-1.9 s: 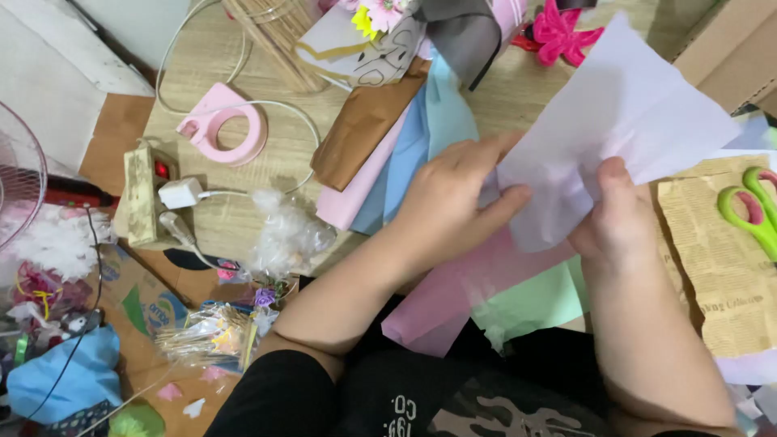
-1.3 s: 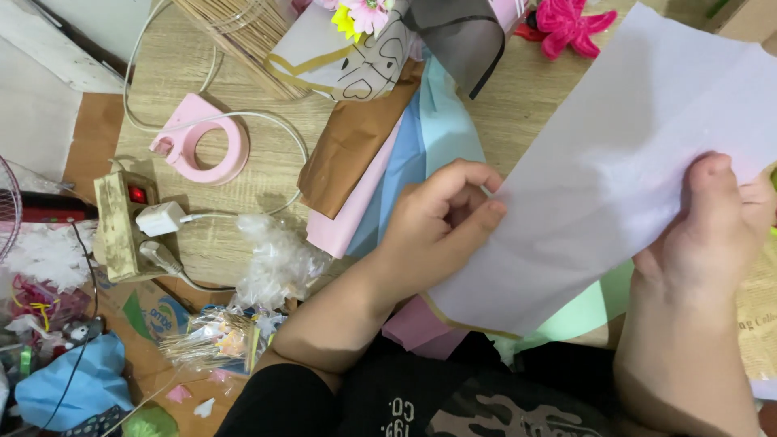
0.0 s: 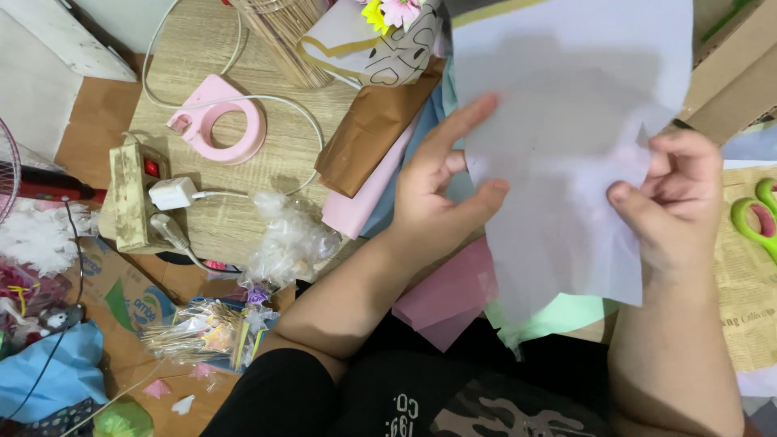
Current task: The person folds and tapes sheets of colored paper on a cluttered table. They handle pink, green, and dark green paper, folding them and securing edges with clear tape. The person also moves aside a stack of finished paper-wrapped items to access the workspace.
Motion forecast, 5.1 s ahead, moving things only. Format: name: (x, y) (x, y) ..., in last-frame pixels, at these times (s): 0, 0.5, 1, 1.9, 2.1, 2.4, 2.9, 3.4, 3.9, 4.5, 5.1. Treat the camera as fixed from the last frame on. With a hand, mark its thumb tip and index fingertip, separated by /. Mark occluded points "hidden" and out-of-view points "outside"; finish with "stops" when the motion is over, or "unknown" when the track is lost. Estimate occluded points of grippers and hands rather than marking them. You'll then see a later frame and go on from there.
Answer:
lavender paper sheet with gold edge: (565, 140) (564, 135) (547, 128) (654, 239) (708, 267) (736, 271) (756, 255) (716, 244) (710, 217) stops
green-handled scissors: (762, 225) (762, 225) (762, 225) (762, 225) (762, 225) (762, 225) (771, 274) outside (758, 248) outside outside
pink paper sheet: (452, 291) (452, 291) (452, 291) (452, 291) (452, 291) (452, 291) (452, 291) (452, 291) (452, 291) (544, 233) (538, 221)
left hand: (501, 181)/(486, 108) (500, 193)/(485, 92) (498, 189)/(467, 82) (632, 302)/(697, 294) (703, 306)/(774, 279) (769, 320)/outside outside (718, 308)/(746, 241) (721, 302)/(736, 211) (580, 295)/(573, 235) (491, 301)/(488, 255)
right hand: (612, 191)/(660, 146) (639, 169)/(644, 144) (611, 206)/(645, 118) (744, 366)/outside outside outside outside outside outside outside (544, 323)/(565, 288)

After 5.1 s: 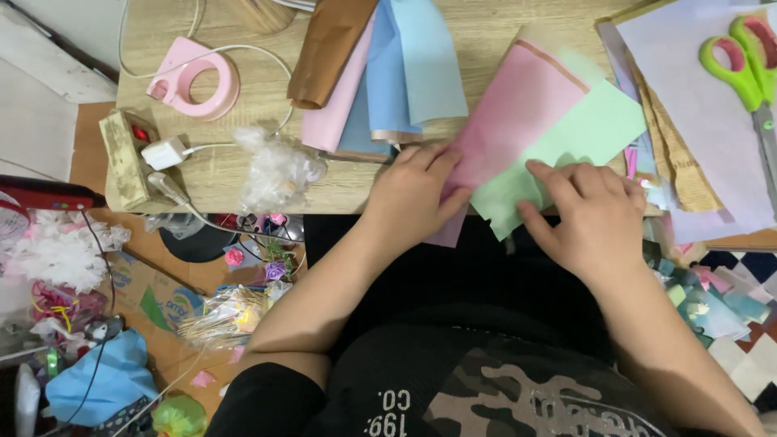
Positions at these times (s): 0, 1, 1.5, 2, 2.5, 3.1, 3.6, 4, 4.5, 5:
pink paper sheet: (510, 121) (506, 105) (505, 110) (503, 116) (506, 117) (496, 116) (500, 121) (502, 125) stops
strip of clear tape: hidden hidden hidden hidden hidden (471, 182) (469, 173) (478, 174) (489, 171) (544, 146)
left hand: (467, 192)/(458, 150) (463, 178)/(463, 173) (457, 176)/(452, 177) (447, 178)/(447, 181) (451, 183)/(449, 182) (452, 182)/(442, 179) (438, 172)/(434, 170) (436, 169)/(431, 169) (439, 178)/(431, 180) (435, 183)/(432, 182)
right hand: (524, 205)/(536, 165) (498, 203)/(491, 166) (498, 206)/(488, 171) (492, 204)/(485, 175) (471, 183)/(477, 180) (493, 190)/(493, 186) (500, 189)/(500, 192) (518, 182)/(513, 186) (534, 158)/(532, 160) (579, 121)/(584, 122)

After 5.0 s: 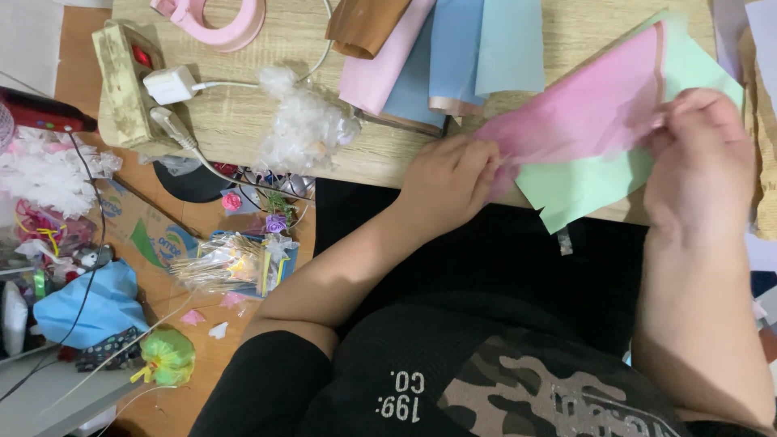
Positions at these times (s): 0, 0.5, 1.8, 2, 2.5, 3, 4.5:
pink paper sheet: (583, 109) (602, 103) (567, 121) (567, 121) (567, 121) (567, 121) (577, 109)
strip of clear tape: (619, 136) (652, 141) (503, 260) (462, 249) (356, 216) (284, 144) hidden
left hand: (492, 163)/(488, 161) (497, 213)/(509, 174) (488, 237)/(481, 227) (445, 226)/(429, 218) (330, 218)/(320, 205) (261, 153)/(259, 152) (536, 209)/(527, 178)
right hand: (671, 112)/(680, 114) (697, 122)/(682, 117) (507, 267)/(526, 230) (499, 236)/(517, 224) (383, 216)/(376, 211) (318, 144)/(309, 147) (545, 173)/(534, 160)

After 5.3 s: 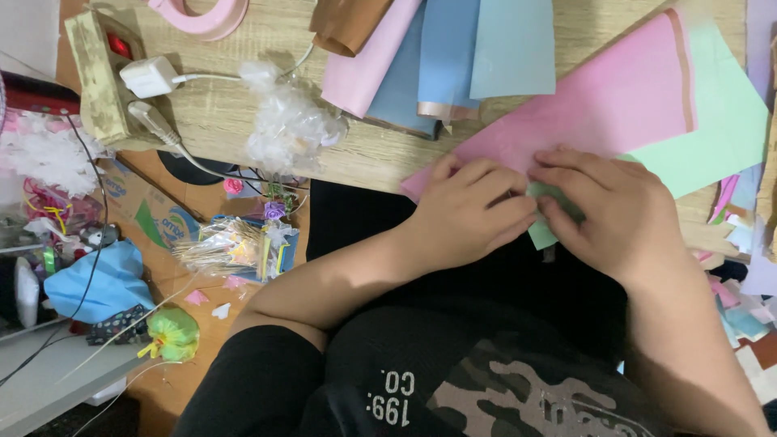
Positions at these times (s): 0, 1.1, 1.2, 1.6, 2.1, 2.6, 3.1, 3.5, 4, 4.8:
pink paper sheet: (583, 115) (594, 104) (595, 104) (594, 108) (665, 149) (674, 138) (666, 141) (655, 141) (660, 151) (653, 150)
left hand: (534, 206)/(524, 207) (496, 174)/(498, 174) (495, 174)/(497, 174) (492, 170)/(492, 172) (554, 233)/(557, 225) (565, 272)/(587, 213) (539, 224)/(572, 204) (551, 216)/(556, 210) (542, 202)/(567, 184) (556, 224)/(564, 210)
right hand: (545, 193)/(535, 174) (550, 187)/(533, 180) (551, 188)/(532, 179) (549, 188)/(530, 180) (587, 211)/(588, 215) (602, 214)/(602, 206) (601, 237)/(591, 217) (592, 238)/(586, 227) (591, 242)/(583, 220) (586, 236)/(578, 218)

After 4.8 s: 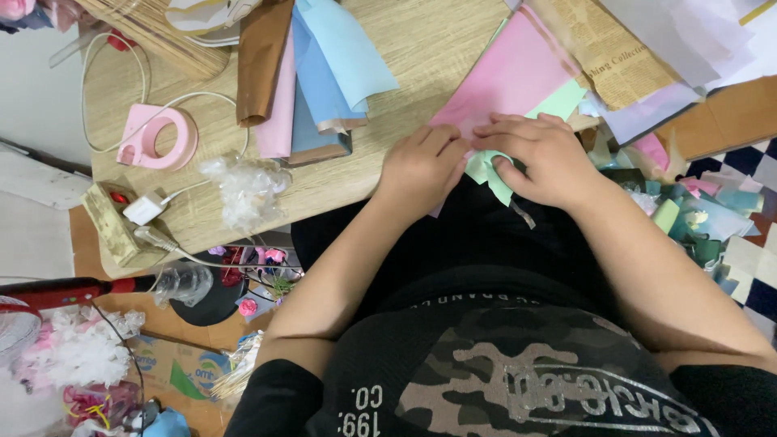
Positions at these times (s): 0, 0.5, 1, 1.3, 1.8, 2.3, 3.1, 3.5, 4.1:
pink paper sheet: (504, 85) (506, 72) (488, 58) (483, 51) (480, 55) (471, 58) (459, 31) (441, 35) (424, 40)
left hand: (465, 160)/(464, 148) (442, 157)/(444, 124) (426, 147)/(427, 116) (415, 137)/(424, 112) (396, 127)/(412, 111) (382, 121)/(400, 104) (362, 120)/(379, 106) (358, 128)/(375, 117) (351, 130)/(364, 117)
right hand: (493, 159)/(480, 150) (484, 164)/(469, 140) (477, 156)/(458, 125) (477, 151)/(456, 134) (482, 149)/(456, 139) stops

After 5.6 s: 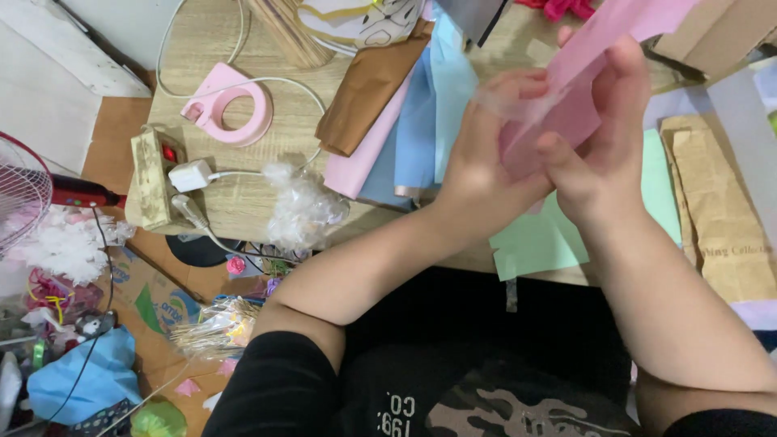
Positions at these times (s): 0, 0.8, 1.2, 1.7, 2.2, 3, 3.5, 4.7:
pink paper sheet: (583, 67) (581, 35) (599, 39) (587, 44) (586, 47) (576, 49) (590, 67) (601, 46)
strip of clear tape: (504, 103) hidden hidden (492, 91) (502, 77) (480, 72) (458, 85) (436, 122)
left hand: (562, 157)/(543, 91) (486, 107)/(479, 89) (531, 162)/(541, 157) (524, 109)/(505, 82) (490, 102)/(489, 98) (441, 91)/(440, 93) (420, 85)/(420, 88) (355, 140)/(357, 142)
right hand: (546, 144)/(594, 41) (566, 99)/(576, 84) (560, 111)/(604, 88) (591, 116)/(622, 96) (582, 103)/(611, 85) (572, 100)/(600, 88) (574, 102)/(597, 95) (569, 101)/(587, 89)

